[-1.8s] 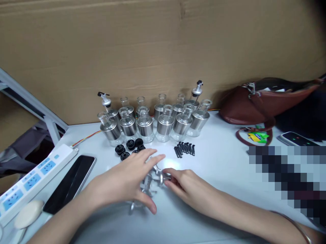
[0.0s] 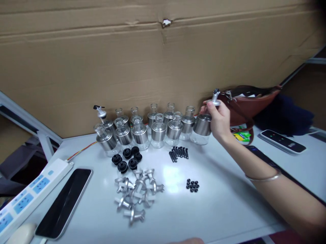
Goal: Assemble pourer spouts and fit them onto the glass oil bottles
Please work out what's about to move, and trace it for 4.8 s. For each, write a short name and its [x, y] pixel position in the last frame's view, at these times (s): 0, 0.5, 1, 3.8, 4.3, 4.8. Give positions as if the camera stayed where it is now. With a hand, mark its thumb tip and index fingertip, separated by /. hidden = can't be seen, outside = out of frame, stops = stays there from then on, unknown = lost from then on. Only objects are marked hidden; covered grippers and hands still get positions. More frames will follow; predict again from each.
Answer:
steel-sleeved glass oil bottle: hidden [190, 126] [193, 146] [182, 204] [187, 199] [192, 191]
silver pourer spout with black stopper: hidden [199, 108] [207, 118] [165, 158] [185, 135] [201, 146]
black spout flip lever: hidden [200, 103] [216, 105] [160, 149] [185, 123] [201, 129]

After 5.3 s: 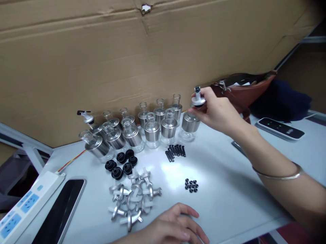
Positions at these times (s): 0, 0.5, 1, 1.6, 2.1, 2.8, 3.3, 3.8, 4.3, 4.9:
steel-sleeved glass oil bottle: [190, 123] [184, 123] stops
silver pourer spout with black stopper: [198, 100] [190, 107] [181, 141] [169, 208] [168, 234] [182, 239] [180, 223] [179, 219] [182, 213] [183, 214]
black spout flip lever: [198, 90] [185, 101] [176, 134] [160, 196] [169, 211] [188, 189] [185, 160] [182, 160] hidden hidden
small black spout tip cap: hidden hidden hidden hidden hidden hidden [178, 216] [176, 208] [179, 191] [176, 192]
left hand: [190, 243]/[196, 217] [187, 242]/[196, 220] [186, 239]/[195, 214] [171, 217]/[177, 220] [164, 218]/outside outside outside/[180, 216] [193, 240]/[180, 215] [177, 199]/[190, 213] [180, 213]/[191, 211]
right hand: [190, 110]/[192, 97] [187, 113]/[185, 106] [173, 150]/[175, 145] [172, 222]/[172, 203] [171, 228]/[157, 202] [186, 178]/[187, 199] [180, 162]/[189, 164] [188, 163]/[185, 165] [175, 180]/[173, 182] [172, 189]/[187, 199]

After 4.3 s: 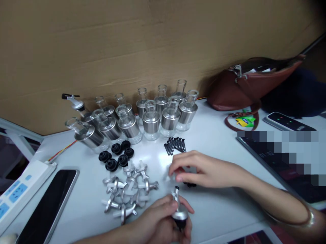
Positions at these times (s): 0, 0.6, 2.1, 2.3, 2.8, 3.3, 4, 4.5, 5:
silver pourer spout with black stopper: [179, 211] [182, 214] [186, 216] [183, 212] [171, 201] [177, 209] [176, 201] [174, 200] [168, 187]
small black spout tip cap: [177, 188] [174, 190] hidden [187, 174] hidden hidden hidden hidden hidden
left hand: [176, 197]/[188, 211] [179, 214]/[189, 210] [180, 209]/[188, 207] [175, 197]/[184, 205] [172, 183]/[164, 206] [178, 182]/[168, 217] [171, 181]/[156, 211] [166, 199]/[157, 209] [165, 187]/[156, 197]
right hand: [175, 177]/[171, 178] [170, 187]/[186, 197] unknown

